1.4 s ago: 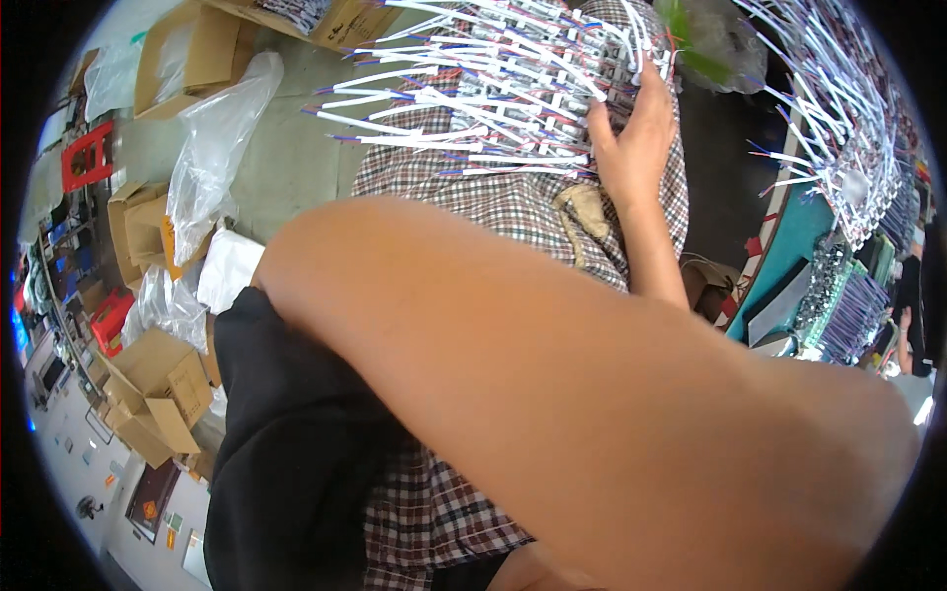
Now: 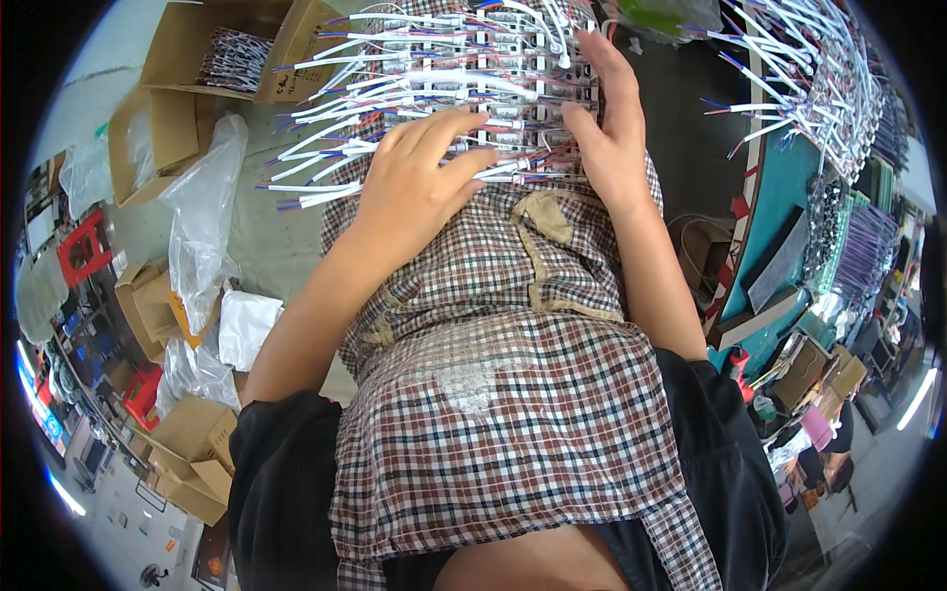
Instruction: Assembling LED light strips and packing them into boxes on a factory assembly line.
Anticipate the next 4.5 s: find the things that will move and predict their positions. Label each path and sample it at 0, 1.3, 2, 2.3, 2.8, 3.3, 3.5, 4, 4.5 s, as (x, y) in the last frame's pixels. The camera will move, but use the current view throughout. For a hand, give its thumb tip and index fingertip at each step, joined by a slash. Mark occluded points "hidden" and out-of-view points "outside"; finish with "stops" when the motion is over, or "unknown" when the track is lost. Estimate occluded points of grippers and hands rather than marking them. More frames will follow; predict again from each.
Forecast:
stack of white wired LED circuit panels: (473, 100) (455, 92) (451, 83) (471, 93) (474, 88) (537, 148) (537, 148) hidden hidden
white LED circuit panel with wires: (817, 92) (817, 92) (817, 92) (792, 53) (815, 65) (872, 107) outside (475, 93) (476, 95)
left hand: (473, 181)/(487, 160) (524, 117)/(521, 62) (482, 82)/(477, 24) (470, 72)/(456, 23) (476, 72)/(473, 23) (431, 61)/(418, 14) (214, 361)/(152, 328) (485, 134)/(468, 71) (500, 149)/(501, 91)
right hand: (560, 107)/(588, 42) (514, 141)/(513, 85) (571, 119)/(568, 69) (845, 133)/(861, 157) (862, 148)/(861, 153) unknown

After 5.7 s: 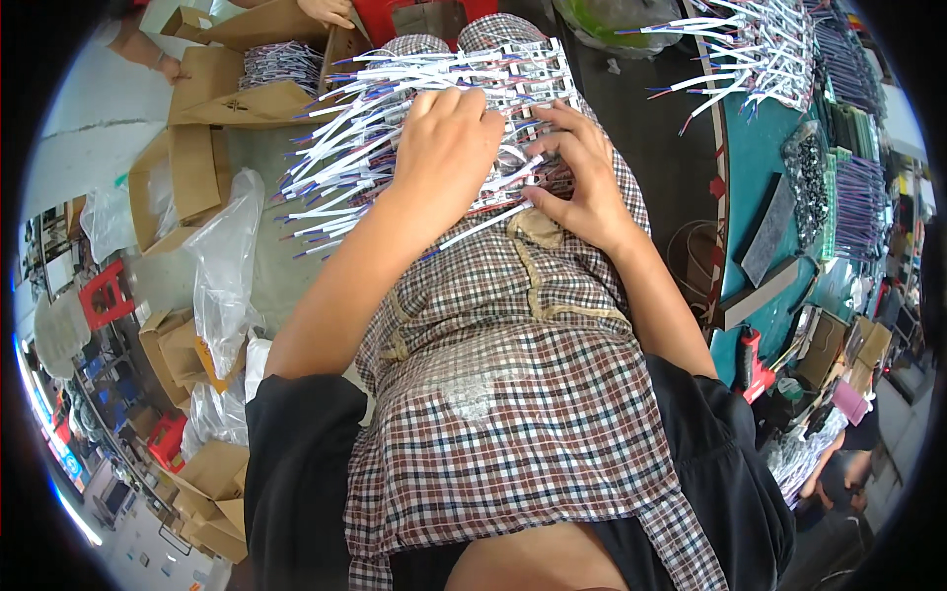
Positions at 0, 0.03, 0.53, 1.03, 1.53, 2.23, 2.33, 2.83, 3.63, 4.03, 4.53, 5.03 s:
left hand: (485, 154)/(496, 127) (484, 152)/(496, 126) (498, 161)/(504, 147) (529, 164)/(517, 160) (412, 200)/(395, 204) (440, 240)/(439, 236) (428, 246)/(424, 244) (410, 212)/(398, 208) (448, 181)/(459, 159) (433, 151)/(422, 151) (449, 125)/(452, 101) (451, 112)/(449, 97)
right hand: (532, 197)/(531, 155) (534, 195)/(533, 154) (542, 182)/(549, 159) (537, 187)/(544, 160) (537, 179)/(546, 167) (531, 175)/(533, 157) (531, 174)/(535, 156) (527, 176)/(529, 162) (524, 181)/(527, 167) (522, 165)/(536, 151) (506, 161)/(505, 120) (504, 163)/(494, 134)

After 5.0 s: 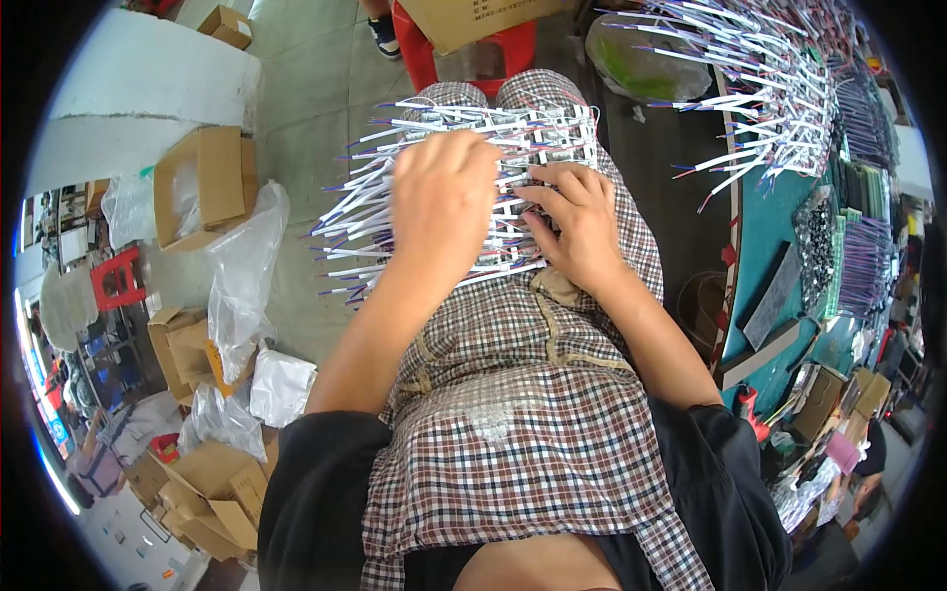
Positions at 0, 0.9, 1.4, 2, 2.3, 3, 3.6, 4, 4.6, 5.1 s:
white LED circuit panel with wires: (476, 192) (475, 197) (483, 193) (476, 188) (437, 196) (418, 208) (423, 197) (424, 192) (417, 198) (423, 194)
white LED circuit panel with wires: (777, 118) (777, 118) (777, 118) (777, 118) (777, 118) (777, 118) (777, 118) (754, 99) (776, 102) (805, 97)
left hand: (488, 168)/(487, 153) (437, 192)/(413, 172) (452, 158)/(417, 149) (429, 143)/(397, 111) (379, 152)/(347, 131) (436, 192)/(415, 144) (439, 198)/(424, 147) (442, 191)/(426, 142) (437, 194)/(420, 146) (444, 185)/(423, 141)
right hand: (532, 218)/(525, 191) (513, 213)/(524, 149) (567, 162)/(610, 131) (554, 133)/(570, 114) (505, 129)/(513, 115) (479, 132)/(497, 136) (472, 153)/(504, 133) (802, 110)/(826, 144) (838, 149)/(845, 151) unknown

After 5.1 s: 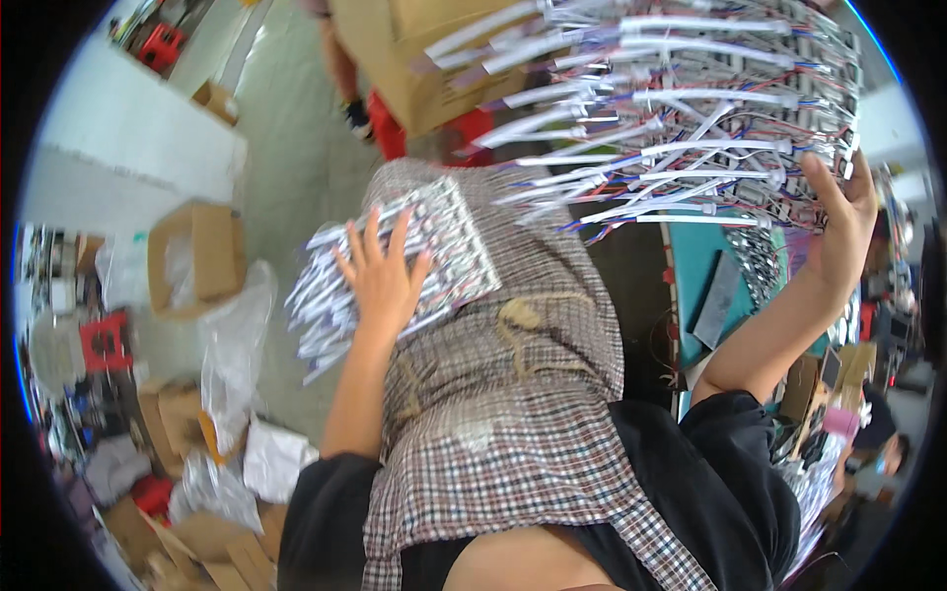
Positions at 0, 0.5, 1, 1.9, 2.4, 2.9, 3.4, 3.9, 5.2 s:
white LED circuit panel with wires: (703, 118) (389, 269) (391, 268) (396, 267) (397, 269) (398, 269) (393, 271) stops
left hand: (417, 257)/(396, 220) (245, 300)/(279, 271) (403, 290)/(375, 244) (359, 292)/(379, 250) (335, 278)/(367, 256) (349, 287)/(369, 267) (399, 317)/(385, 310) (314, 312)/(304, 307) (408, 338)/(402, 323)
right hand: (799, 147)/(808, 125) (443, 246)/(460, 229) (448, 250)/(484, 221) (451, 294)/(446, 281) (474, 305)/(457, 300) (449, 308)/(446, 298) (454, 316)/(442, 294) (459, 315)/(440, 299) (464, 314)/(466, 301)

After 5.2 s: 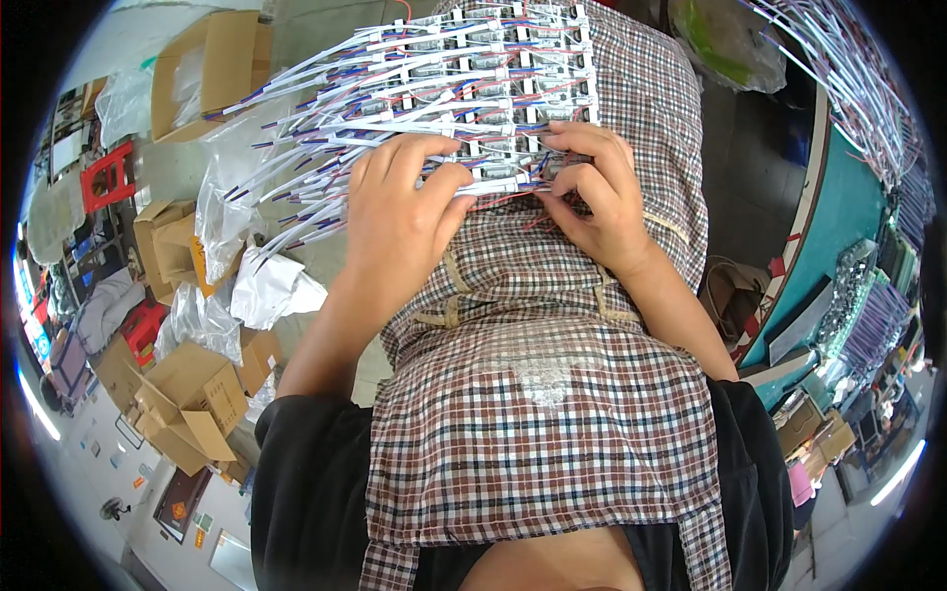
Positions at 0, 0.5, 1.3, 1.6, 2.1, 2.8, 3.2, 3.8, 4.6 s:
white LED circuit panel with wires: (459, 106) (463, 105) (466, 104) (461, 103) (460, 108) (453, 114) (453, 114) (453, 116) (442, 120)
left hand: (463, 203)/(462, 182) (466, 204)/(462, 190) (466, 206)/(463, 187) (467, 205)/(464, 186) (437, 159)/(433, 150) (432, 141)/(417, 124) (444, 139)/(444, 116) (444, 130)/(416, 66) (450, 130)/(448, 43)
right hand: (544, 192)/(559, 182) (568, 196)/(574, 188) (539, 211)/(537, 173) (542, 196)/(542, 152) (541, 199)/(527, 169) (546, 201)/(532, 170) (547, 202)/(533, 173) (537, 204)/(527, 150) (553, 203)/(529, 140)

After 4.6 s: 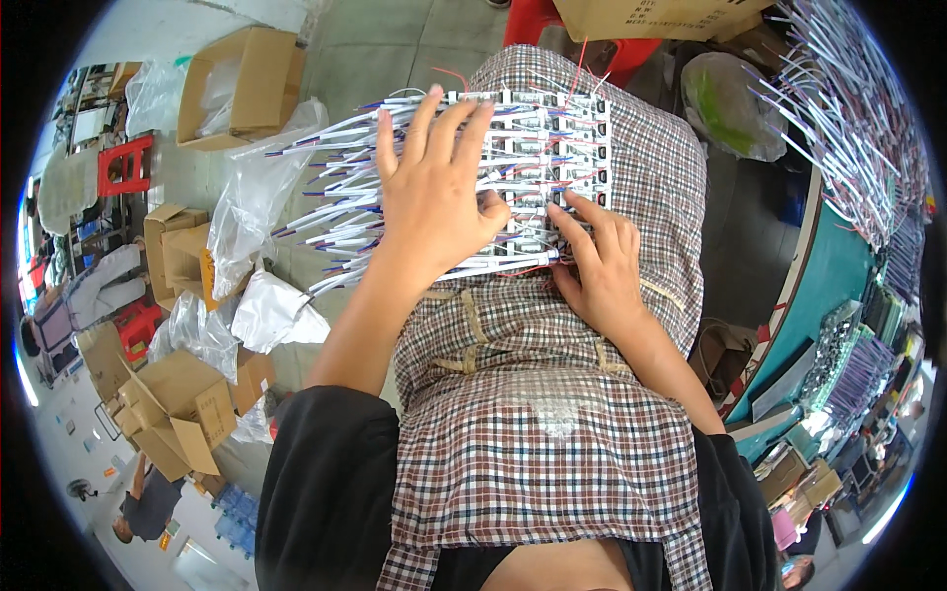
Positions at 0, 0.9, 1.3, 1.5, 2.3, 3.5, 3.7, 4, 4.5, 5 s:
left hand: (483, 192)/(493, 113) (473, 201)/(438, 147) (469, 174)/(432, 116) (477, 135)/(455, 88) (407, 161)/(370, 149) (456, 180)/(439, 133) (526, 239)/(531, 177) (530, 240)/(536, 172) (525, 239)/(510, 163) (517, 231)/(509, 162)
right hand: (565, 265)/(551, 208) (563, 271)/(550, 217) (562, 270)/(549, 216) (562, 269)/(548, 216) (563, 273)/(549, 221) (565, 281)/(550, 228) (562, 281)/(550, 227) (566, 266)/(580, 205) (495, 184)/(494, 132) (483, 206)/(488, 138)

